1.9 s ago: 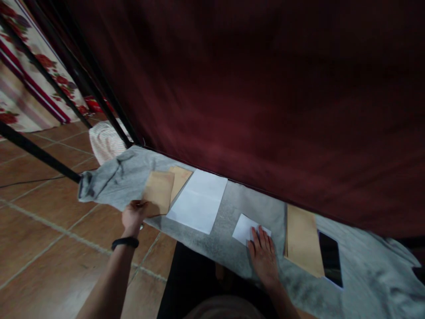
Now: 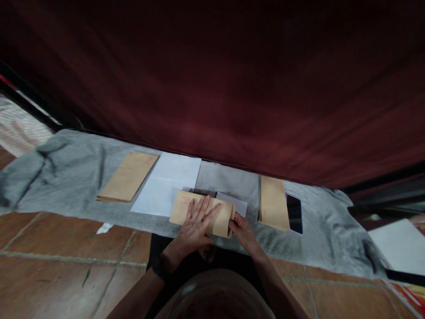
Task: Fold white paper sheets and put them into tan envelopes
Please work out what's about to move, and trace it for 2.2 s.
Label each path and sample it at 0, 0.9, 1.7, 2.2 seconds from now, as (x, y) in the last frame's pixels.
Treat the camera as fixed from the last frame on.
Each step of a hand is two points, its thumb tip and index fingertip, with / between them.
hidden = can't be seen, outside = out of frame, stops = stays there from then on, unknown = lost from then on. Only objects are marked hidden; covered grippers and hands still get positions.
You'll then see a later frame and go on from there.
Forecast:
tan envelope: (202, 212) (205, 216) (209, 217) (215, 221)
right hand: (227, 220)/(223, 217) (234, 222)/(232, 218) stops

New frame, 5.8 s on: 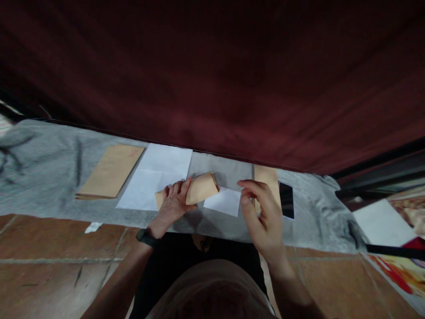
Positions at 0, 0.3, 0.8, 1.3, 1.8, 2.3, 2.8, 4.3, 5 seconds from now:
tan envelope: (190, 191) (185, 199) (180, 202) (182, 204) (188, 205) (201, 208) (206, 211) (211, 204) (218, 193)
left hand: (192, 204)/(190, 179) (183, 212)/(185, 185) (178, 215)/(181, 189) (182, 217)/(183, 190) (186, 219)/(189, 191) (198, 222)/(203, 194) (206, 228)/(210, 197) (209, 220)/(212, 197) (222, 213)/(218, 208)
right hand: (243, 201)/(240, 186) (234, 205)/(243, 198) (237, 202)/(238, 201) (240, 199)/(243, 201) (237, 201)/(241, 205) (232, 204)/(229, 206) (231, 204)/(227, 208) (235, 212)/(233, 210) (233, 215)/(232, 207)

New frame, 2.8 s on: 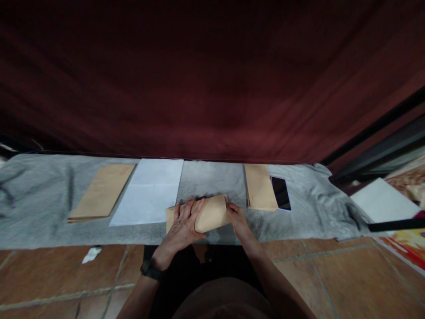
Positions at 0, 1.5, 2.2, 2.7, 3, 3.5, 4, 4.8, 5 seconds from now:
tan envelope: (201, 215) (204, 208) (209, 195) stops
left hand: (203, 234)/(202, 201) (204, 224)/(203, 200) (216, 214)/(212, 210) (203, 211)/(205, 202) (212, 194)/(212, 183) (218, 193)/(220, 183) (214, 229)/(217, 216) (210, 225)/(216, 217) (211, 224)/(215, 216)
right hand: (224, 205)/(222, 210) (229, 212)/(227, 211) (226, 215)/(225, 208) (226, 221)/(220, 212) (222, 224)/(215, 216) (221, 224)/(215, 215) (224, 221)/(217, 216) (219, 195)/(213, 191) (224, 222)/(218, 217)

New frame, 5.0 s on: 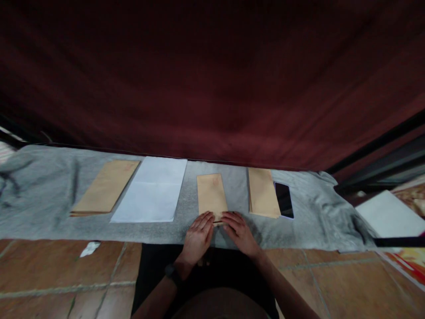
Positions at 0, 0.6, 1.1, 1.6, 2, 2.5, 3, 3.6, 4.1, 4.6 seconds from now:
tan envelope: (212, 198) (212, 197) (212, 197) (211, 196) (212, 198) (212, 197) (212, 197) (206, 184) (211, 197) (212, 198)
left hand: (211, 226)/(216, 218) (207, 228)/(214, 217) (221, 242)/(220, 222) (226, 212)/(225, 197) (225, 186)/(222, 175) (216, 240)/(219, 223) (208, 228)/(217, 219) (204, 206)/(206, 209) (211, 222)/(215, 227) (222, 191)/(223, 182)
right hand: (225, 225)/(219, 220) (214, 236)/(211, 222) (222, 238)/(220, 220) (223, 239)/(222, 221) (223, 236)/(223, 217) (225, 235)/(222, 218) (228, 214)/(226, 206) (224, 211)/(220, 200) (212, 235)/(210, 218) (211, 237)/(209, 220)

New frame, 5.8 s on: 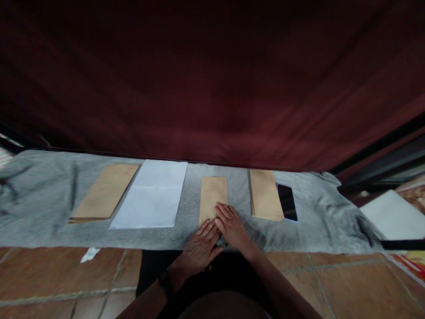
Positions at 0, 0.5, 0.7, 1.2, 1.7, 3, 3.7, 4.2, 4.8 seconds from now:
tan envelope: (214, 201) (213, 203) (213, 203) (214, 201) (213, 202) (265, 193) stops
white paper sheet: (152, 192) (152, 192) (152, 192) (152, 192) (152, 192) (152, 192) (152, 193) (163, 194) (199, 209)
left hand: (222, 250)/(224, 230) (223, 250)/(227, 229) (222, 250)/(228, 230) (221, 248)/(224, 230) (203, 228)/(200, 216) (257, 211)/(254, 204) (175, 223)/(159, 214) (179, 228)/(182, 218) (220, 240)/(226, 230)
right hand: (218, 220)/(214, 209) (218, 192)/(221, 181) (218, 196)/(220, 184) (223, 236)/(220, 220) (229, 227)/(228, 219) (279, 215)/(276, 209) (232, 234)/(227, 220) (232, 234)/(227, 221) (231, 217)/(229, 209)

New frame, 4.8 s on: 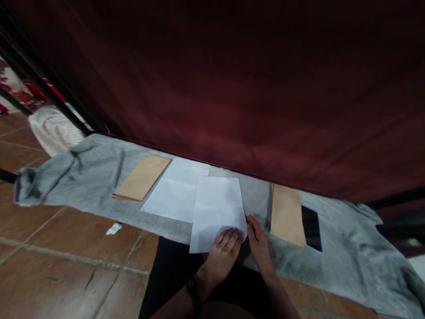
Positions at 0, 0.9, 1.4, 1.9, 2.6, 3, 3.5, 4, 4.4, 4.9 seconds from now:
white paper sheet: (218, 211) (231, 204) stops
left hand: (235, 248)/(243, 239) (238, 246)/(245, 238) (232, 204)/(235, 192) (229, 196)/(225, 184) (234, 189)/(235, 179) (233, 192)/(230, 181) (233, 211)/(235, 199) (231, 209)/(235, 199) (228, 213)/(229, 201) (227, 229)/(226, 213)
right hand: (249, 227)/(247, 218) (251, 215)/(249, 208) (240, 204)/(240, 195) (240, 202)/(245, 192) (238, 183)/(238, 177) (241, 184)/(246, 177) (241, 188)/(245, 181) (238, 222)/(242, 208) (241, 228)/(247, 214) (242, 229)/(248, 215)

